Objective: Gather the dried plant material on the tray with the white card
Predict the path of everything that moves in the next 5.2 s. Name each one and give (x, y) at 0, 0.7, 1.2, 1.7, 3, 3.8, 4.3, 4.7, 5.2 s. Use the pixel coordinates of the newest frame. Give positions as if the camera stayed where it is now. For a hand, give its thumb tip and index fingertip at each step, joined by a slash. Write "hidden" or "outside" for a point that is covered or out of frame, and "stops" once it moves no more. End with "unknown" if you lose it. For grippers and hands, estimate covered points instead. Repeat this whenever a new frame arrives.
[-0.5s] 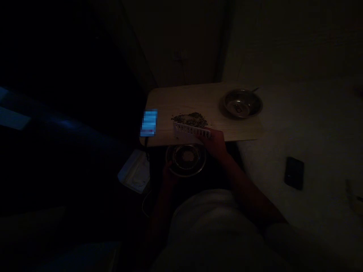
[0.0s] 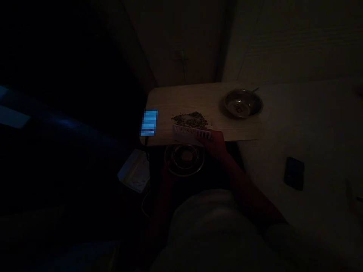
white patterned card: (192, 135) (187, 132) (196, 129) (219, 125) (203, 117) (206, 121) (206, 123) (210, 126) (234, 127)
round steel bowl: (184, 158) (184, 157) (184, 158) (193, 159) (204, 159) stops
left hand: (169, 161)/(173, 156) (169, 161)/(173, 156) (169, 161)/(173, 155) (178, 161)/(180, 158) (189, 158)/(191, 157) (187, 156)/(191, 154) stops
right hand: (197, 138)/(197, 136) (193, 134)/(193, 133) (202, 134)/(203, 134) (222, 128)/(224, 126) (209, 117)/(210, 117) (211, 121)/(213, 121) (212, 124)/(214, 125) (215, 126)/(217, 126) (237, 130)/(239, 129)

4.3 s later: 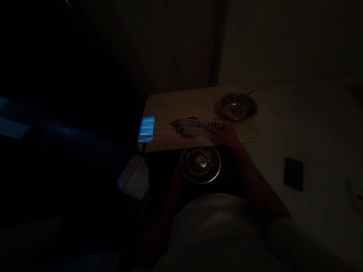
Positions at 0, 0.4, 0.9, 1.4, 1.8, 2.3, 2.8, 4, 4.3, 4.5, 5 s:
white patterned card: (202, 128) (205, 130) (229, 131) (220, 138) (210, 141) (198, 138) (185, 141) (210, 129) (207, 132) stops
round steel bowl: (200, 164) (200, 164) (201, 164) (200, 164) (198, 164) (192, 166) (180, 163) (195, 164) stops
left hand: (184, 161)/(188, 160) (183, 161)/(187, 159) (184, 162)/(187, 159) (183, 162)/(186, 158) (180, 161)/(183, 157) (174, 164)/(178, 159) (163, 166)/(168, 159) (178, 163)/(181, 161) stops
right hand: (207, 129)/(210, 130) (211, 130)/(213, 130) (232, 133)/(234, 132) (224, 139)/(225, 141) (215, 144)/(218, 146) (203, 141)/(205, 143) (191, 143)/(190, 141) (214, 131)/(215, 131) (212, 134)/(213, 134) (211, 135)/(212, 136) (208, 132)/(210, 131)

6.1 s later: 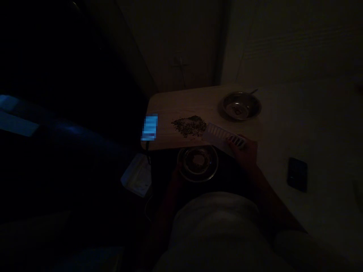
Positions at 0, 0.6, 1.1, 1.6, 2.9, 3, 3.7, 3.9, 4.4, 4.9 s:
white patterned card: (224, 138) (224, 140) (223, 141) (223, 142) (218, 142) (219, 143) (209, 133) (209, 127) (210, 128) (213, 133)
right hand: (228, 142)/(230, 145) (227, 144)/(230, 147) (227, 144)/(229, 146) (227, 145)/(229, 146) (223, 145)/(224, 145) (224, 145)/(225, 145) (213, 137)/(215, 136) (213, 128)/(214, 128) (213, 131)/(215, 132) (217, 135)/(218, 136)

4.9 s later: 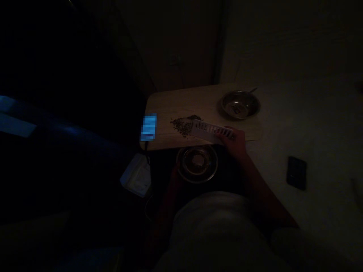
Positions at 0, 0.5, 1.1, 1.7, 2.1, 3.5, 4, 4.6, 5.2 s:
white patterned card: (213, 132) (215, 135) (212, 136) (206, 139) (199, 137) (204, 132) (199, 133) (210, 137) (223, 138)
left hand: (180, 162)/(183, 159) (178, 162)/(182, 159) (178, 162)/(181, 158) (175, 161)/(177, 156) (174, 161)/(177, 155) (175, 161)/(179, 157) (173, 160)/(176, 153) (173, 160)/(178, 155) (175, 161)/(178, 157)
right hand: (217, 134)/(218, 135) (218, 138)/(219, 140) (216, 139)/(217, 140) (211, 141)/(214, 142) (204, 140)/(205, 141) (208, 133)/(208, 133) (204, 136)/(204, 134) (214, 141)/(215, 141) (226, 139)/(226, 139)

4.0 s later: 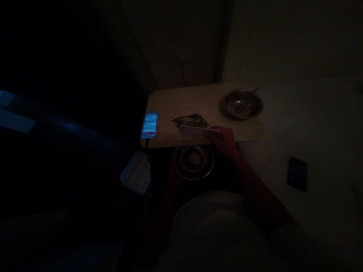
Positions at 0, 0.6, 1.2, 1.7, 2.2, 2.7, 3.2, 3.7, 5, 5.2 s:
white patterned card: (201, 131) (212, 137) (224, 137) (219, 142) (214, 137) (216, 139) (214, 131) (219, 124) (211, 134) (211, 134)
left hand: (174, 158)/(177, 152) (174, 159)/(178, 154) (176, 160)/(179, 156) (176, 160)/(179, 155) (176, 160)/(180, 156) stops
right hand: (205, 135)/(206, 133) (215, 140)/(217, 140) (227, 139)/(228, 139) (224, 143)/(226, 143) (218, 140)/(219, 139) (221, 142)/(223, 142) (219, 133)/(220, 133) (223, 127)/(224, 126) (216, 136)/(216, 134) (215, 137)/(216, 135)

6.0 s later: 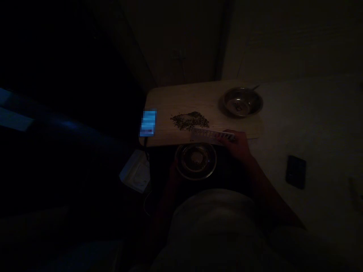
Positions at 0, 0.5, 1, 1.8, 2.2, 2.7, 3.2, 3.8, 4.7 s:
white patterned card: (213, 137) (213, 135) (215, 125) (212, 127) (211, 130) (214, 131) (213, 131) (211, 133) (211, 136)
right hand: (218, 139)/(219, 138) (217, 138)/(219, 139) (218, 126)/(219, 126) (215, 129)/(217, 129) (215, 132)/(217, 131) (218, 132)/(220, 133) (217, 134)/(219, 135) (216, 135)/(218, 136) (217, 138)/(220, 139)

